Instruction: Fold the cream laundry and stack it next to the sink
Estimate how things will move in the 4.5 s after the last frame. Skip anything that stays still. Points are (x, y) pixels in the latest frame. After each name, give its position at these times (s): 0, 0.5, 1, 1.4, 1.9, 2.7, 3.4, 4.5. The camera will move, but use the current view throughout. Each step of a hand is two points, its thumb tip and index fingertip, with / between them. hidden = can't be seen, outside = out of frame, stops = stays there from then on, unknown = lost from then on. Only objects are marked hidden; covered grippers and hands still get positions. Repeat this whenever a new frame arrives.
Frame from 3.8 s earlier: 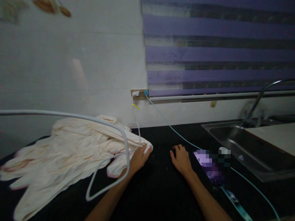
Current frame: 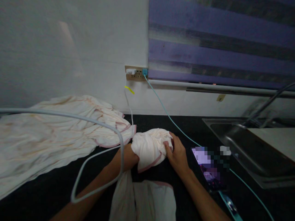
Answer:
cream garment with pink trim: (148, 161) (146, 179) (147, 189) (144, 192) (145, 194) (146, 190) (150, 195) (153, 177)
right hand: (168, 144)/(168, 134) (164, 146)/(161, 146) (158, 159)/(155, 158) (158, 161)/(153, 160) (155, 168)/(152, 168) (161, 173)/(152, 171) (174, 206)/(164, 201) (183, 170)/(169, 168)

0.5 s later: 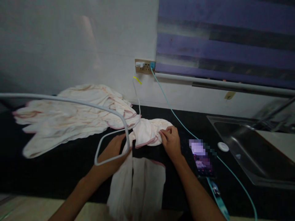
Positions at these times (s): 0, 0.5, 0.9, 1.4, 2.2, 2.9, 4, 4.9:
cream garment with pink trim: (143, 157) (143, 164) (140, 167) (141, 168) (142, 166) (145, 168) (148, 155) (159, 165)
left hand: (130, 148)/(126, 136) (126, 168)/(125, 152) (126, 168)/(125, 153) (127, 168)/(125, 153) (126, 169)/(124, 155) (115, 166)/(117, 151) (165, 181)/(168, 182) (185, 180)/(184, 171)
right hand: (161, 133)/(158, 133) (155, 143)/(152, 142) (155, 145)/(151, 143) (152, 150)/(150, 150) (156, 155)/(149, 152) (162, 179)/(155, 175) (175, 155)/(163, 151) (181, 141)/(178, 136)

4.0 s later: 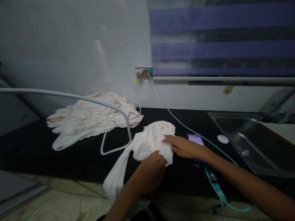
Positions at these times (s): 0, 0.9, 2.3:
cream garment with pink trim: (147, 146) (158, 156) (156, 156)
left hand: (163, 167)/(165, 169) (183, 168)/(182, 161) (153, 184)/(162, 174)
right hand: (173, 146)/(162, 143) (180, 135)/(176, 130) (169, 135)/(168, 121)

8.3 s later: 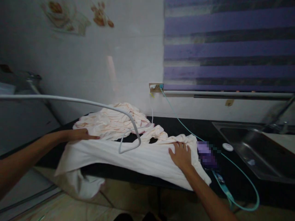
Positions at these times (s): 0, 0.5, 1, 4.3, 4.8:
cream garment with pink trim: (136, 157) (128, 160) (128, 164) (129, 164) (133, 162)
right hand: (171, 149)/(173, 143) (172, 150)/(174, 144) (174, 150)/(176, 146) (175, 152)/(179, 148) (174, 149)/(178, 145)

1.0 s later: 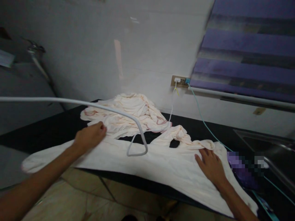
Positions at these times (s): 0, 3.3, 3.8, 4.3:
cream garment with pink trim: (143, 163) (143, 162) (149, 161) (158, 163)

